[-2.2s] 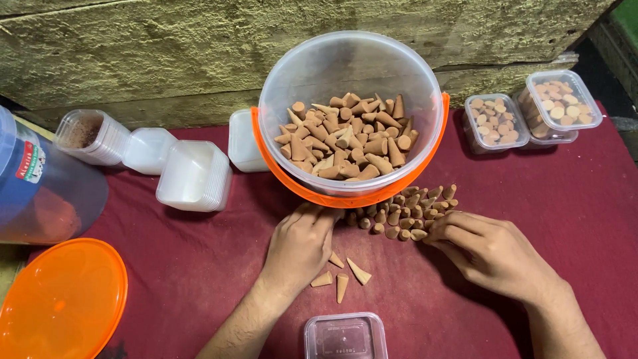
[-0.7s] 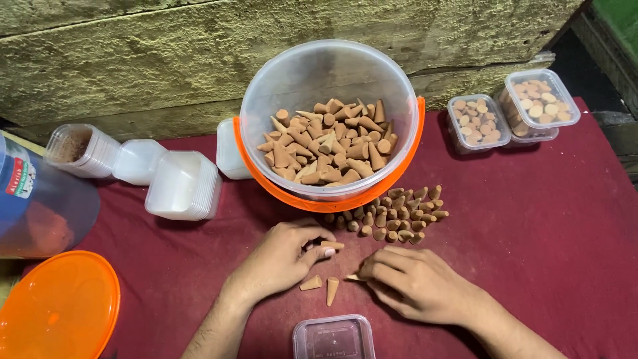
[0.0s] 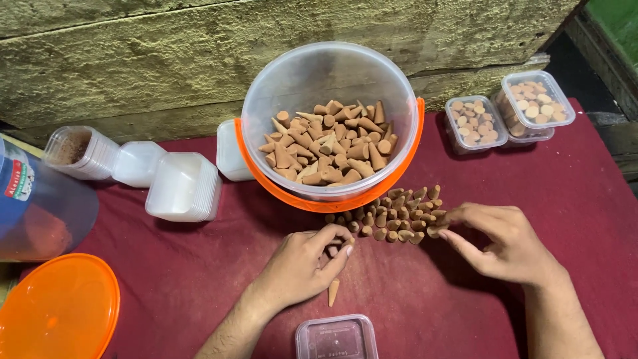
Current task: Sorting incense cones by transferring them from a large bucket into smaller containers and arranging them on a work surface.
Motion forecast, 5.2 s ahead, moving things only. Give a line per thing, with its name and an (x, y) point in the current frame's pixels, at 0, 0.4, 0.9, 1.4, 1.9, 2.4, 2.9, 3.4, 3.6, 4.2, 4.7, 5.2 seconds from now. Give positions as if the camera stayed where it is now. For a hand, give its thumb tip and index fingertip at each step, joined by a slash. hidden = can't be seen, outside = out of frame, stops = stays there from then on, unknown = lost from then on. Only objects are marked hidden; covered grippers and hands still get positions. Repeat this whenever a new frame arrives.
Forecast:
brown incense cone: (333, 291) (333, 291) (333, 291) (333, 291) (333, 291) (335, 295) (397, 243) (446, 229) (442, 228) stops
left hand: (349, 251)/(350, 245) (352, 248)/(353, 239) (347, 243)/(347, 235) (342, 245)/(333, 241) (322, 290)/(314, 269) (327, 286)/(313, 285) (337, 257)/(327, 262) (333, 235)/(326, 236) (333, 237)/(327, 227) stops
right hand: (441, 236)/(443, 227) (444, 236)/(440, 235) (434, 239)/(429, 228) (385, 283)/(362, 274) (357, 290)/(333, 287) (352, 289)/(336, 288) (392, 261)/(402, 253) (450, 226)/(455, 228) (447, 229)/(462, 229) (446, 229)/(455, 228) (444, 230)/(465, 233) (454, 211)/(457, 206)

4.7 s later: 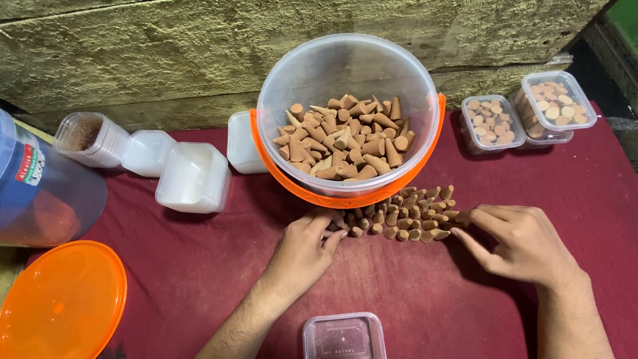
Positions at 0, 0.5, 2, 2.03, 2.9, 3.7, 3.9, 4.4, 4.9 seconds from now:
brown incense cone: hidden hidden hidden hidden hidden hidden (354, 220) (367, 333) (365, 328)
left hand: (343, 235)/(339, 222) (344, 238)/(339, 222) (334, 223)/(331, 206) (334, 223)/(331, 206) (351, 224)/(347, 220) (345, 222)/(337, 221) (349, 224)/(348, 215) (372, 325)/(373, 330) (361, 322)/(363, 325)
right hand: (458, 230)/(479, 234) (469, 212)/(472, 206) (417, 225)/(417, 220) (416, 225)/(416, 220) (438, 216)/(431, 213) (434, 213)/(437, 206) (430, 213)/(433, 204) stops

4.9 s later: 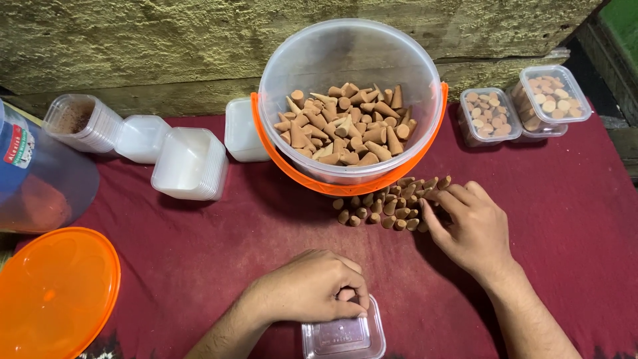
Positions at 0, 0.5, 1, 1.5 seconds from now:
small clear plastic container: (344, 332) (343, 336) (347, 335) (355, 312)
brown incense cone: (364, 315) (362, 312) (359, 308) (356, 275)
left hand: (359, 310)/(361, 313) (360, 318)/(359, 306) (353, 314)/(360, 304) (353, 280)/(358, 273)
right hand: (424, 204)/(430, 199) (425, 201)/(433, 198) (423, 202)/(431, 198) (432, 240)/(441, 242)

